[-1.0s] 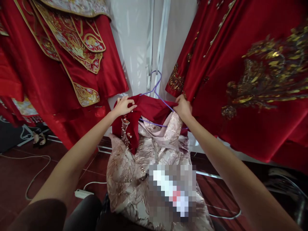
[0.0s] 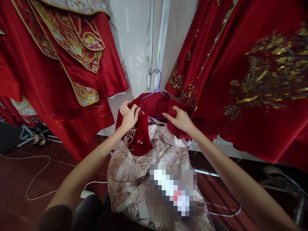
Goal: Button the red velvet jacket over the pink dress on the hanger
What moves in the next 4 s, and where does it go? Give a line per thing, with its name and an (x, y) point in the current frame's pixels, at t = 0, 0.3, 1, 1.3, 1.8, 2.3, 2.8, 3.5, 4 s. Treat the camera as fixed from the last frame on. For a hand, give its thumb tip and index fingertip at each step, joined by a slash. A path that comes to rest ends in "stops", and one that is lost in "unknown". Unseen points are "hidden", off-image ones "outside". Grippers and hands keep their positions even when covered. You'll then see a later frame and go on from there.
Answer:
red velvet jacket: (148, 117) (153, 124) (153, 124) (153, 124) (154, 124) (154, 125) (154, 124) (156, 121) (157, 129)
left hand: (139, 109)/(137, 110) (154, 113)/(153, 117) (153, 124)/(152, 123) (152, 125)/(153, 124) (154, 124)/(153, 124) (154, 124)/(153, 125) (151, 132)/(155, 126) (155, 130)/(158, 122) (162, 143)/(161, 140)
right hand: (164, 115)/(169, 114) (157, 122)/(160, 119) (157, 123)/(155, 118) (156, 121)/(155, 117) (157, 121)/(155, 116) (157, 123)/(155, 116) (169, 138)/(168, 126) (190, 120)/(196, 125) (178, 135)/(173, 136)

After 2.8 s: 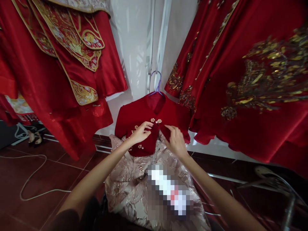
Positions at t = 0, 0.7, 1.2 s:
left hand: (150, 132)/(153, 126) (154, 130)/(156, 122) (160, 142)/(159, 140)
right hand: (167, 138)/(166, 126) (188, 121)/(193, 125) (176, 135)/(171, 136)

